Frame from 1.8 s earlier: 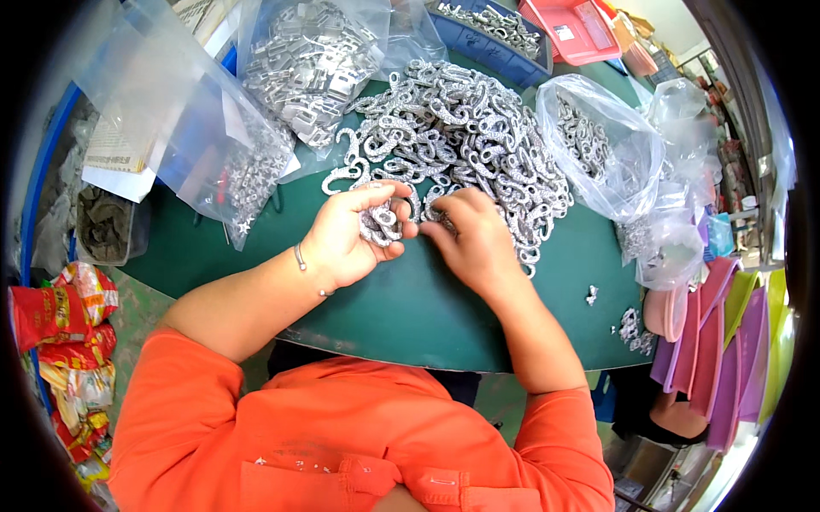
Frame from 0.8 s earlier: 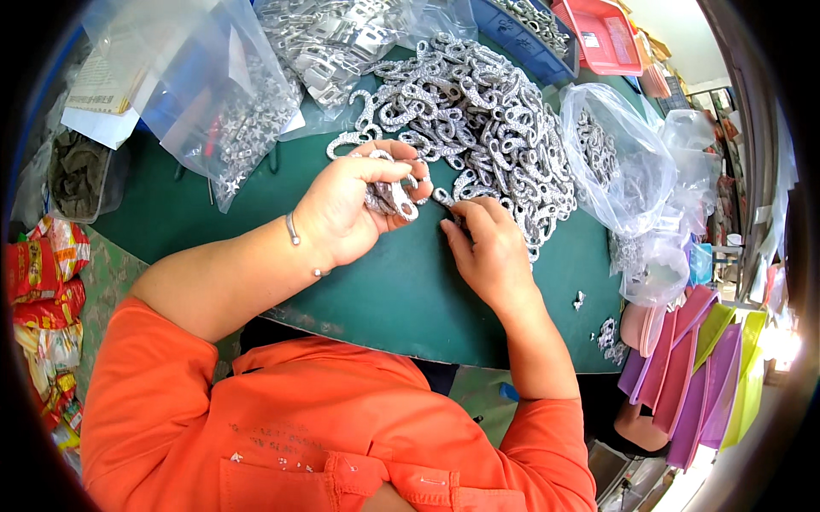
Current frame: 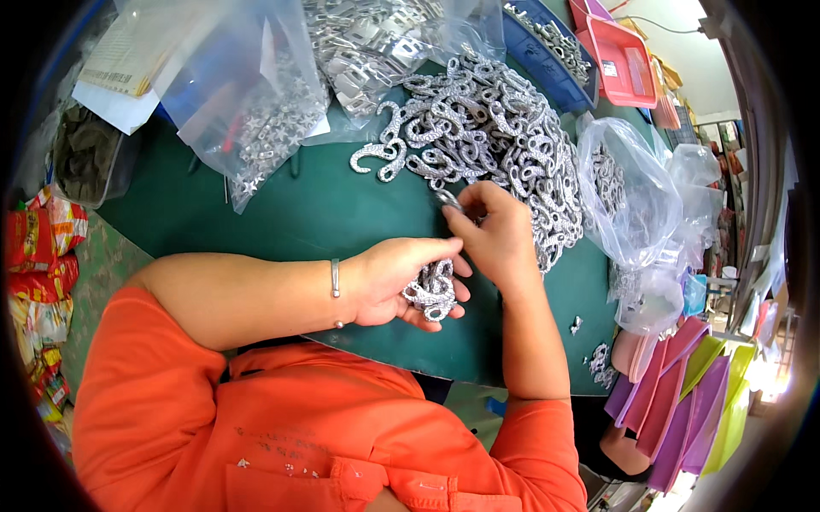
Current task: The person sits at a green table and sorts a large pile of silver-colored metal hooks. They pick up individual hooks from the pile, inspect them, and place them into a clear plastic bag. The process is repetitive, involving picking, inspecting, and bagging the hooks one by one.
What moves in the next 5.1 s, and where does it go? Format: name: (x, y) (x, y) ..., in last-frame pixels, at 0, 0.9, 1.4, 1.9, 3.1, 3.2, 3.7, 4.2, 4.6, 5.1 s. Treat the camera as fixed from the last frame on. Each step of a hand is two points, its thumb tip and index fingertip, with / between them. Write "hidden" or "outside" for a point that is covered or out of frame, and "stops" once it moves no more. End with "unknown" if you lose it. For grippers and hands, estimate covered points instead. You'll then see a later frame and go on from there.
bunch of silver hooks: (430, 291) (431, 275) (430, 284) (426, 281) (426, 279) (425, 279) (426, 298) (430, 285) (431, 258) (540, 239)
silver metal hook: hidden hidden (441, 195) (492, 227) hidden hidden hidden hidden hidden hidden
silver metal hook: hidden hidden hidden hidden (487, 195) (491, 200) (503, 222) hidden hidden hidden
silver metal hook: hidden hidden hidden (455, 216) (455, 216) (455, 216) (455, 216) (480, 213) hidden hidden
left hand: (452, 239)/(465, 274) (434, 207)/(468, 254) (453, 236)/(467, 260) (449, 236)/(462, 256) (451, 251)/(464, 253) (449, 251)/(464, 253) (457, 271)/(468, 277) (454, 231)/(472, 271) (424, 182)/(472, 235) (455, 200)/(497, 270)
right hand: (453, 210)/(466, 206) (477, 203)/(469, 205) (441, 210)/(447, 194) (512, 211)/(505, 209) (498, 190)/(492, 174) (512, 191)/(499, 175) (490, 234)/(488, 210) (507, 212)/(494, 205) (396, 335)/(398, 265) (517, 246)/(528, 220)

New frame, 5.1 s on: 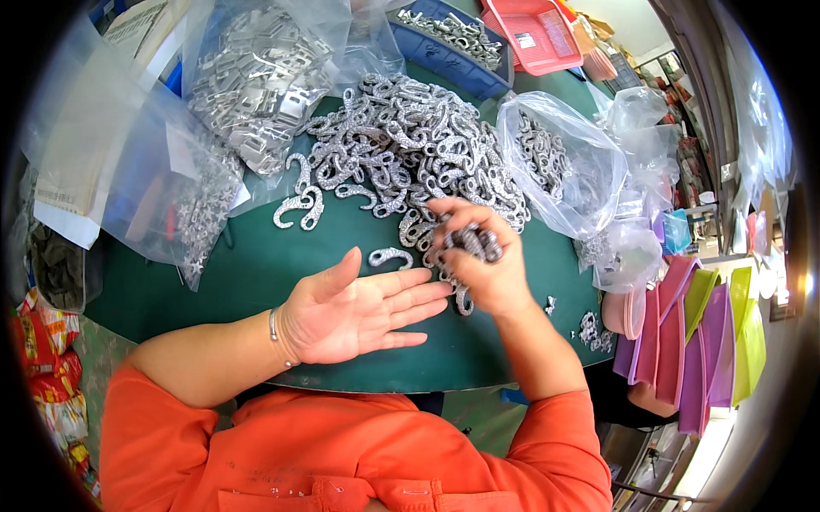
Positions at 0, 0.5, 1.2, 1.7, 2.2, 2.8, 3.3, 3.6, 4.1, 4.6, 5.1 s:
bunch of silver hooks: hidden hidden (375, 293) (366, 281) (371, 283) (361, 293) (365, 316) (368, 335) stops
silver metal hook: (292, 206) (292, 206) (292, 206) (292, 206) (348, 196) hidden hidden hidden hidden hidden hidden
silver metal hook: hidden hidden hidden hidden hidden hidden hidden hidden (466, 163) (482, 221) (504, 226)
left hand: (356, 239)/(436, 283) (410, 304)/(436, 336) (381, 260)/(402, 281) (365, 243)/(396, 261) (357, 237)/(400, 259) (361, 245)/(390, 262) (382, 287)/(405, 293) (394, 317)/(411, 330) (393, 322)/(408, 332) (387, 318)/(404, 328) (383, 317)/(402, 326)
right hand: (450, 254)/(451, 227) (431, 232)/(429, 217) (342, 212)/(332, 205) (334, 219)/(330, 212) (368, 213)/(361, 207) (339, 223)/(337, 207) (386, 151)/(391, 119) (369, 283)/(355, 259) (461, 167)/(473, 154) (502, 216)/(483, 188) (479, 217)/(499, 206)

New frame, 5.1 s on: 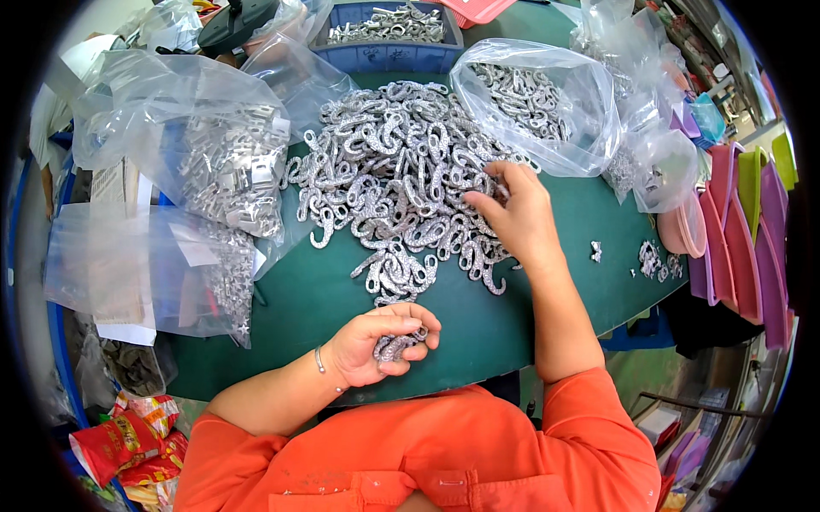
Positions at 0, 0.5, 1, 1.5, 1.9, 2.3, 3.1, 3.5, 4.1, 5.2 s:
bunch of silver hooks: (398, 343) (398, 345) (400, 343) (401, 345) (404, 332) (397, 336) (397, 334) (398, 333) (397, 333) (525, 134)
silver metal hook: (498, 193) (522, 188) (534, 208) (533, 201) (531, 193) hidden hidden hidden hidden hidden
left hand: (410, 323)/(433, 325) (408, 324)/(432, 325) (413, 323)/(435, 327) (422, 320)/(438, 324) (396, 278)/(438, 313) (395, 281)/(427, 296) (405, 298)/(428, 302) (405, 298)/(428, 303) (406, 299)/(427, 302) (365, 291)/(370, 304)
right hand: (480, 191)/(496, 172) (513, 170)/(503, 170) (529, 162)/(522, 160) (470, 166)/(480, 162) (501, 185)/(496, 178) (411, 323)/(397, 311) (515, 167)/(510, 157) (456, 178)/(445, 166) (526, 162)/(517, 173) (536, 107)/(512, 101)

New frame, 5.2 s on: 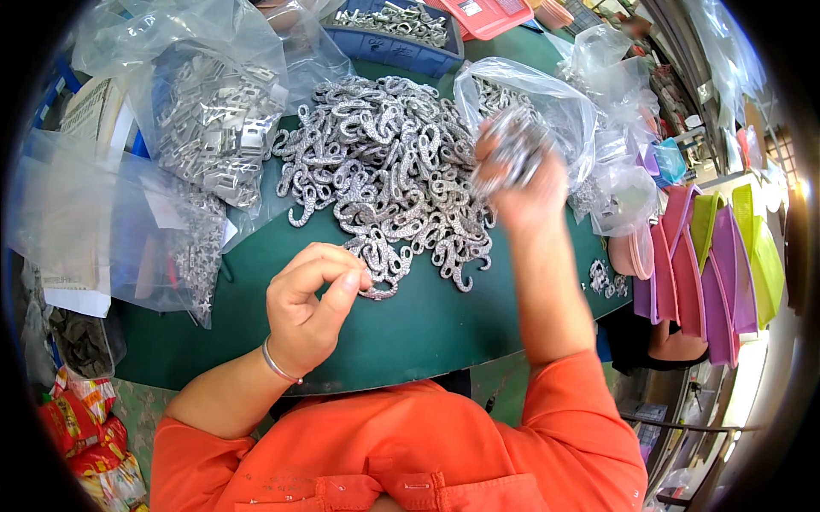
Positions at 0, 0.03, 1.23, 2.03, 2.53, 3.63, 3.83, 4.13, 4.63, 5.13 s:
bunch of silver hooks: (512, 150) (534, 134) hidden hidden hidden hidden hidden hidden hidden hidden
bunch of silver hooks: hidden hidden (392, 244) (396, 254) (378, 280) (372, 261) (338, 255) (321, 270) (331, 256) (340, 241)
bunch of silver hooks: hidden hidden (516, 250) (446, 276) (484, 274) (506, 281) (493, 261) (483, 263) (468, 267) (490, 255)
left hand: (356, 274)/(359, 287) (356, 272)/(360, 285) (389, 247)/(388, 235) (401, 253)/(400, 241) (374, 262)/(387, 269) (388, 272)/(383, 250) (377, 259)/(375, 254) (312, 208)/(331, 228) (377, 269)/(387, 254) (383, 245)/(380, 241)
right hand: (527, 128)/(508, 120) (542, 116)/(524, 109) (516, 232)/(508, 230) (455, 256)/(448, 262) (488, 246)/(480, 248) (511, 271)/(503, 257) (485, 267)/(480, 264) (455, 264)/(453, 252) (464, 265)/(470, 259) (505, 226)/(489, 231)

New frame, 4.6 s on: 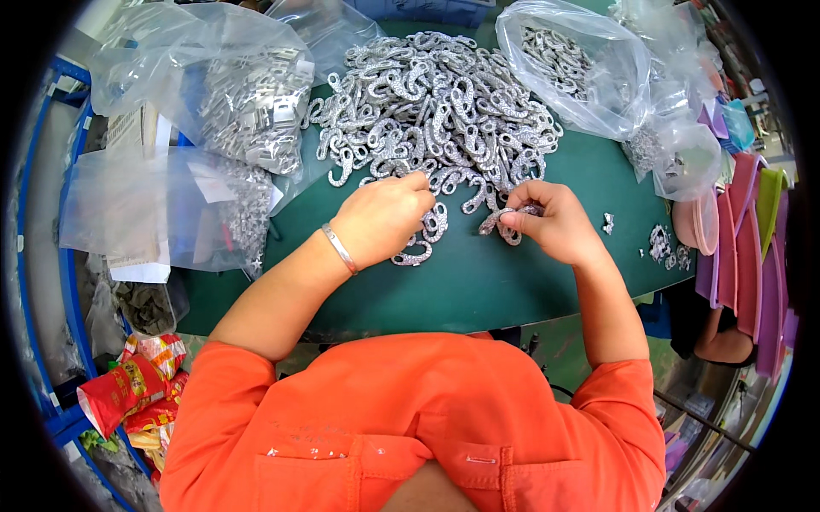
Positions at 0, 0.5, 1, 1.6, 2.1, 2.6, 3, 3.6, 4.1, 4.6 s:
bunch of silver hooks: (362, 213) (371, 199) (441, 255) hidden hidden hidden hidden hidden hidden hidden
bunch of silver hooks: (510, 221) (525, 211) (445, 255) hidden hidden hidden hidden hidden hidden hidden
bunch of silver hooks: hidden hidden hidden hidden hidden (415, 229) (328, 208) (392, 241) (392, 229) (392, 217)
bunch of silver hooks: hidden hidden hidden hidden (467, 208) (494, 222) (430, 226) (465, 216) (439, 217) (457, 213)
left hand: (417, 224)/(426, 209) (412, 200)/(411, 196) (466, 251)/(467, 226) (380, 203)/(382, 196) (436, 236)/(431, 229) (391, 226)/(399, 213) (357, 216)/(361, 201) (417, 242)/(410, 234) (411, 237)/(403, 236) (383, 210)/(384, 213)
right hand: (504, 219)/(512, 214) (541, 179)/(524, 184) (442, 185)/(406, 200) (593, 55)/(591, 46) (477, 211)/(477, 204) (497, 225)/(485, 208) (404, 238)/(422, 229) (434, 212)/(435, 219) (422, 216)/(424, 208) (435, 221)/(428, 209)

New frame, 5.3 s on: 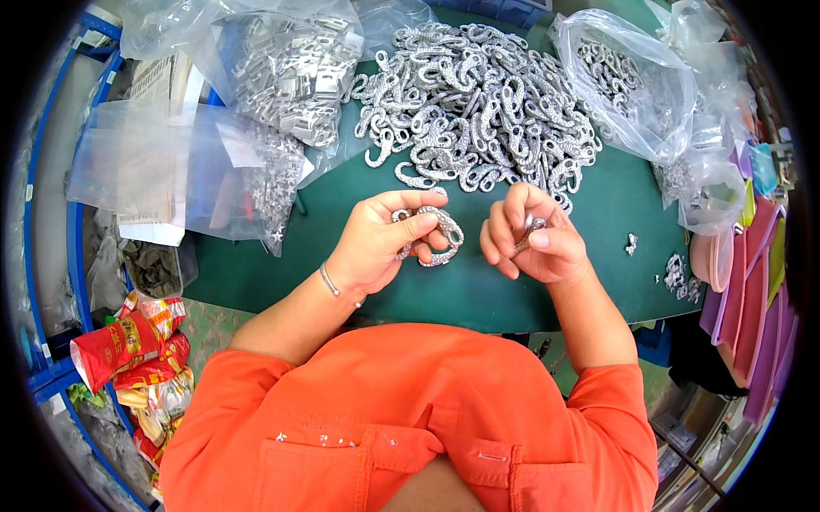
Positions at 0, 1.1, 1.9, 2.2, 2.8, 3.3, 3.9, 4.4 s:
bunch of silver hooks: (428, 228) hidden (478, 247) hidden hidden hidden hidden hidden
bunch of silver hooks: (530, 229) hidden (484, 247) hidden hidden hidden hidden hidden
bunch of silver hooks: hidden hidden hidden (418, 185) (451, 211) (460, 224) (445, 222) (451, 237)
silver metal hook: hidden hidden hidden hidden hidden hidden (485, 149) (506, 134)
left hand: (429, 216)/(440, 202) (419, 214)/(404, 196) (495, 237)/(495, 232) (426, 189)/(421, 180) (448, 189)/(462, 191) (462, 202)/(484, 208) (440, 191)/(466, 204) (457, 204)/(477, 203)
right hand: (518, 237)/(511, 222) (458, 219)/(460, 208) (482, 179)/(459, 185) (666, 64)/(661, 54) (514, 122)/(514, 111) (516, 115)/(529, 115) (481, 155)/(483, 142) (525, 129)/(512, 119)

